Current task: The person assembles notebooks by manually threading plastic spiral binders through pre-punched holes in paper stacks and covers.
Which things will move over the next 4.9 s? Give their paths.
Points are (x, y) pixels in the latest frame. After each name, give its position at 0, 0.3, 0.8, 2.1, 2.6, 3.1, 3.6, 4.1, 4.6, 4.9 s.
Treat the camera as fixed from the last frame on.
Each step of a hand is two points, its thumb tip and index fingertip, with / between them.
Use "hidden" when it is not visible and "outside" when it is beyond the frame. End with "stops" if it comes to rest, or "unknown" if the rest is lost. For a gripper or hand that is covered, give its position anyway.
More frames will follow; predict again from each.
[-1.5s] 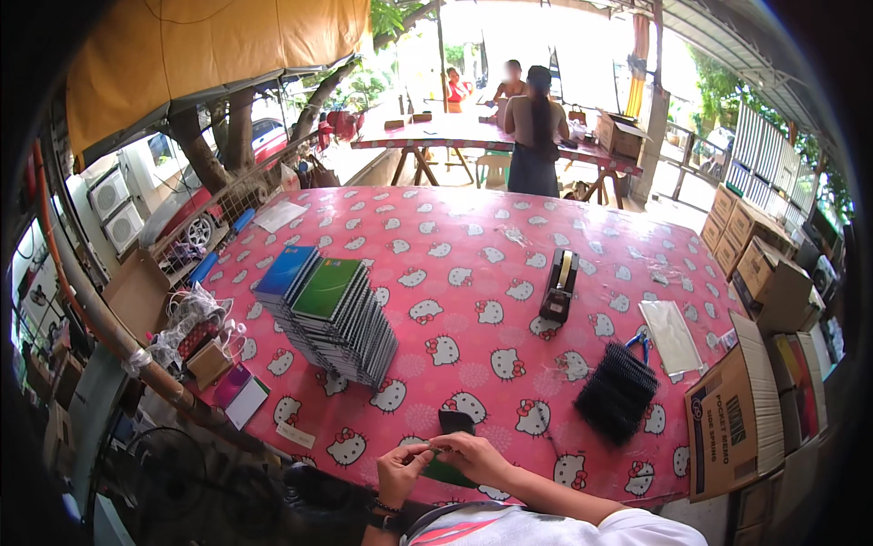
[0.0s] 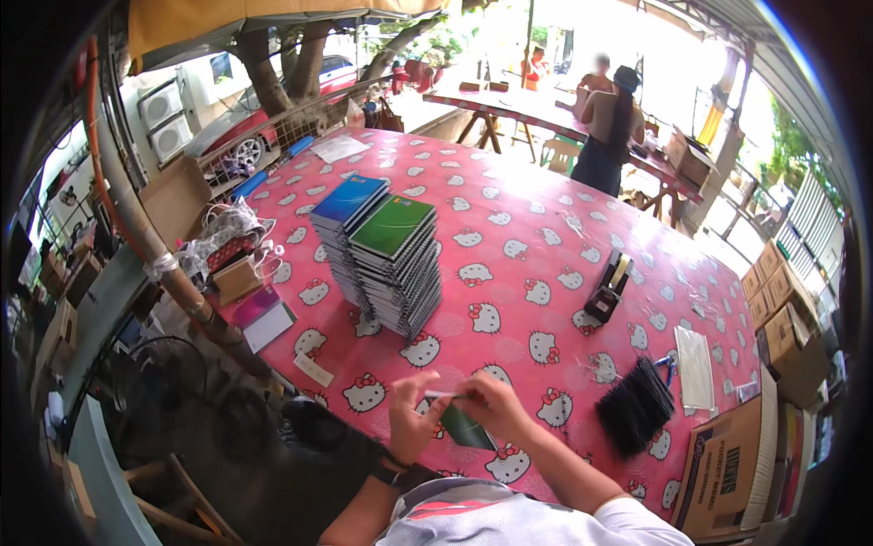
green spiral notebook: (461, 420) (431, 328) (406, 214) (387, 220) stops
blue-handled pliers: (666, 364) (666, 364) (666, 364) (666, 364) (666, 364) (666, 364) (666, 364) (655, 358) (532, 405) (422, 402)
left hand: (445, 396)/(430, 377) (422, 318)/(391, 257) (373, 246)/(355, 224) (300, 334)/(291, 328) (280, 323)/(264, 310) (268, 311)/(252, 301) outside/(714, 535) (733, 518)/(737, 506) (520, 417)/(506, 390) (421, 384)/(430, 384)
right hand: (461, 400)/(460, 388) (416, 316)/(398, 283) (422, 216)/(430, 196) (454, 370)/(453, 363) (452, 376)/(449, 371) (440, 376)/(443, 371) (609, 417)/(609, 411) (654, 369)/(661, 368) (553, 409)/(549, 393) (424, 417)/(436, 392)

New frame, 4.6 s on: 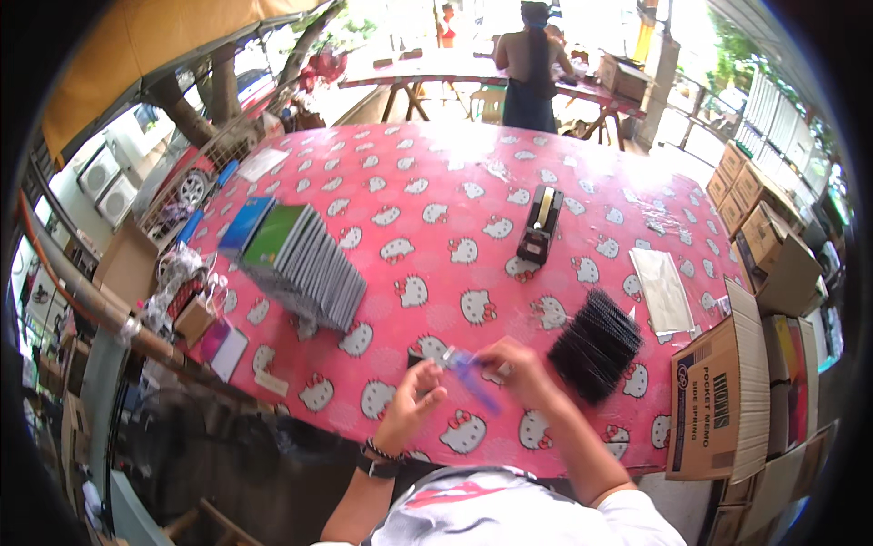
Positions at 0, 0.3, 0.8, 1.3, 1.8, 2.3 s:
blue-handled pliers: (467, 373) (364, 392) (380, 386) (369, 388) (358, 385) (367, 387)
left hand: (444, 390)/(435, 363) (358, 375)/(372, 371) (361, 373)/(368, 360) (354, 366)/(357, 366) (343, 365)/(342, 365) (326, 352)/(348, 358)
right hand: (492, 371)/(480, 357) (367, 405)/(374, 378) (377, 405)/(376, 381) (373, 401)/(362, 404) (359, 395)/(366, 370) (370, 412)/(368, 379)

